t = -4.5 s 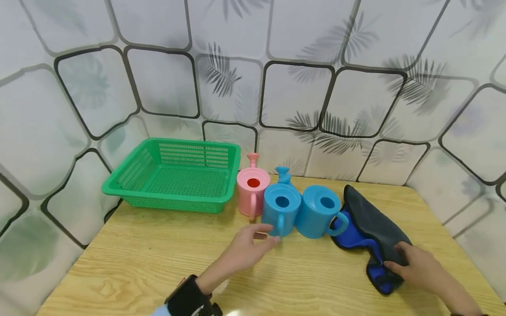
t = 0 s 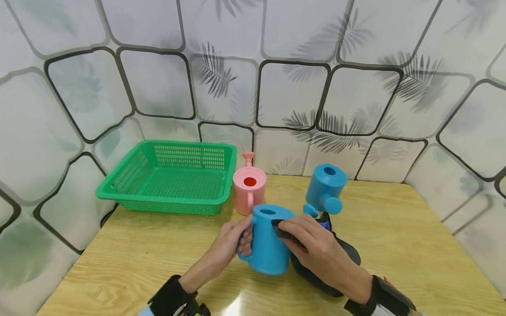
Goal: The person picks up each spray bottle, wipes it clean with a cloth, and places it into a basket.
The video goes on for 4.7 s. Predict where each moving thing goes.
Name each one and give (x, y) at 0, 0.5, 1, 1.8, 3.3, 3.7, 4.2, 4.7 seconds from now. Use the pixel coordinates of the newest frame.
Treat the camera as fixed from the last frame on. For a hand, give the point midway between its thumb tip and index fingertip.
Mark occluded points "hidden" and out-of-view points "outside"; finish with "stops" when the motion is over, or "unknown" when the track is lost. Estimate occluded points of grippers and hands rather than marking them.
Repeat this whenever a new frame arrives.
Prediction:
blue watering can: (270, 240) (267, 228) (268, 228) (265, 243) (258, 234) (259, 235) (263, 241) (263, 245)
dark gray and blue cloth: (326, 255) (330, 248) (330, 248) (328, 256) (330, 256) (330, 255) (334, 254) (336, 252)
left hand: (248, 227) (244, 220) (243, 219) (241, 231) (228, 225) (228, 227) (235, 232) (236, 235)
right hand: (278, 236) (265, 260) (267, 271) (278, 247) (265, 287) (265, 285) (271, 267) (279, 252)

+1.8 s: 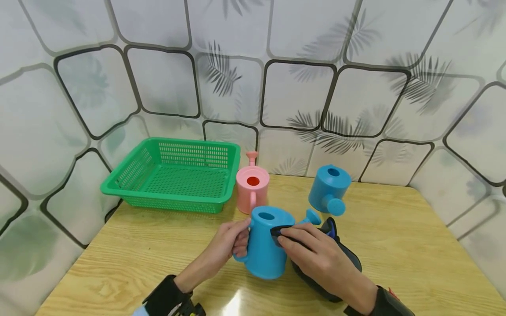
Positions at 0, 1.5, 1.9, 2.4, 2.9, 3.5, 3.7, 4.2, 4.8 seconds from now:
blue watering can: (267, 243) (260, 233) (262, 234) (265, 241) (265, 245) (264, 244) (264, 243) (257, 229) (253, 221)
left hand: (244, 230) (231, 224) (231, 225) (238, 231) (239, 234) (235, 233) (234, 232) (225, 222) (218, 216)
right hand: (280, 247) (266, 286) (267, 285) (273, 267) (281, 252) (286, 245) (284, 249) (275, 265) (276, 262)

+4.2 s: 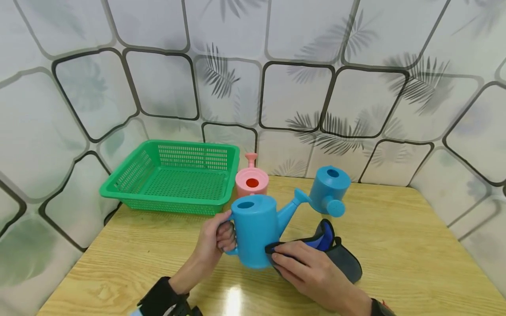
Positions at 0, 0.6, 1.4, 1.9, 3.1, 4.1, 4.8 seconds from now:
blue watering can: (256, 231) (252, 223) (255, 231) (261, 243) (256, 238) (257, 241) (263, 243)
dark gray and blue cloth: (332, 251) (331, 250) (333, 251) (330, 256) (333, 253) (309, 267) (309, 272)
left hand: (224, 223) (216, 218) (223, 224) (231, 234) (226, 230) (224, 232) (231, 233)
right hand: (274, 267) (275, 264) (275, 261) (286, 240) (283, 248) (299, 233) (291, 239)

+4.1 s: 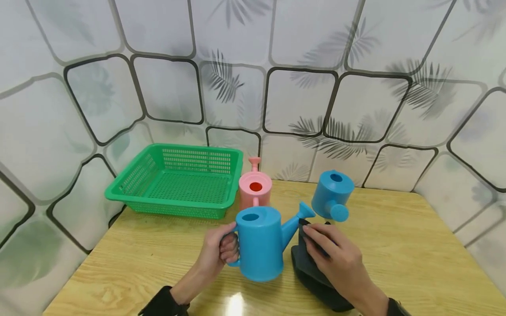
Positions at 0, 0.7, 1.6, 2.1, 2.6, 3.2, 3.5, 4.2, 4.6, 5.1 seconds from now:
blue watering can: (260, 244) (267, 246) (264, 248) (265, 250) (264, 240) (259, 227) stops
dark gray and blue cloth: (313, 271) (313, 276) (313, 276) (314, 270) (314, 270) (311, 272) (318, 264) (337, 256) (338, 259) (337, 263)
right hand: (303, 236) (295, 243) (296, 242) (309, 232) (310, 233) (298, 244) (294, 244) (286, 250) (276, 261) (267, 271)

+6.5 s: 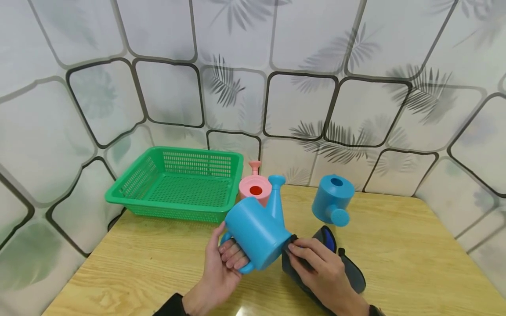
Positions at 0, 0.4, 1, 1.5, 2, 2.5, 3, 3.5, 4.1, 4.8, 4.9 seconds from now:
blue watering can: (257, 233) (259, 231) (262, 232) (257, 232) (256, 231) (256, 229) (258, 228) (257, 229) (258, 232) (266, 248) (266, 251)
dark gray and blue cloth: (336, 263) (337, 266) (336, 270) (338, 264) (328, 265) (337, 264) (336, 267) (335, 265) (330, 266) (325, 261) (328, 256)
left hand: (223, 236) (225, 234) (227, 235) (221, 236) (220, 235) (221, 233) (223, 233) (222, 234) (222, 236) (234, 244) (238, 247)
right hand: (288, 254) (274, 270) (269, 282) (283, 262) (290, 251) (282, 261) (272, 276) (273, 273) (290, 257) (340, 214) (350, 206)

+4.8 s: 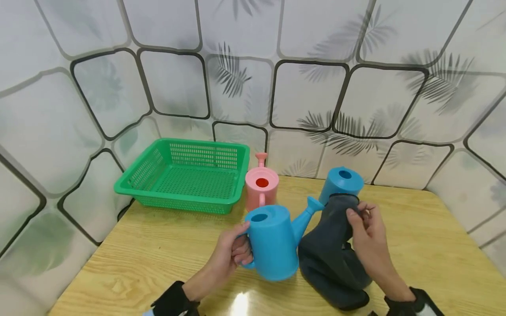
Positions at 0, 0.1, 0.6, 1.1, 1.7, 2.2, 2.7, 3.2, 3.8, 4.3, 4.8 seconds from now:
dark gray and blue cloth: (332, 256) (335, 251) (352, 243) (341, 275) (339, 235) (336, 234) (328, 262) (330, 272) (330, 273) (331, 252) (339, 243)
left hand: (240, 237) (244, 240) (256, 250) (258, 249) (256, 244) (253, 247) (251, 250) stops
right hand: (348, 209) (359, 201) (332, 181) (294, 229) (286, 264) (287, 268) (295, 250) (297, 235) (299, 240) (296, 259) (287, 275)

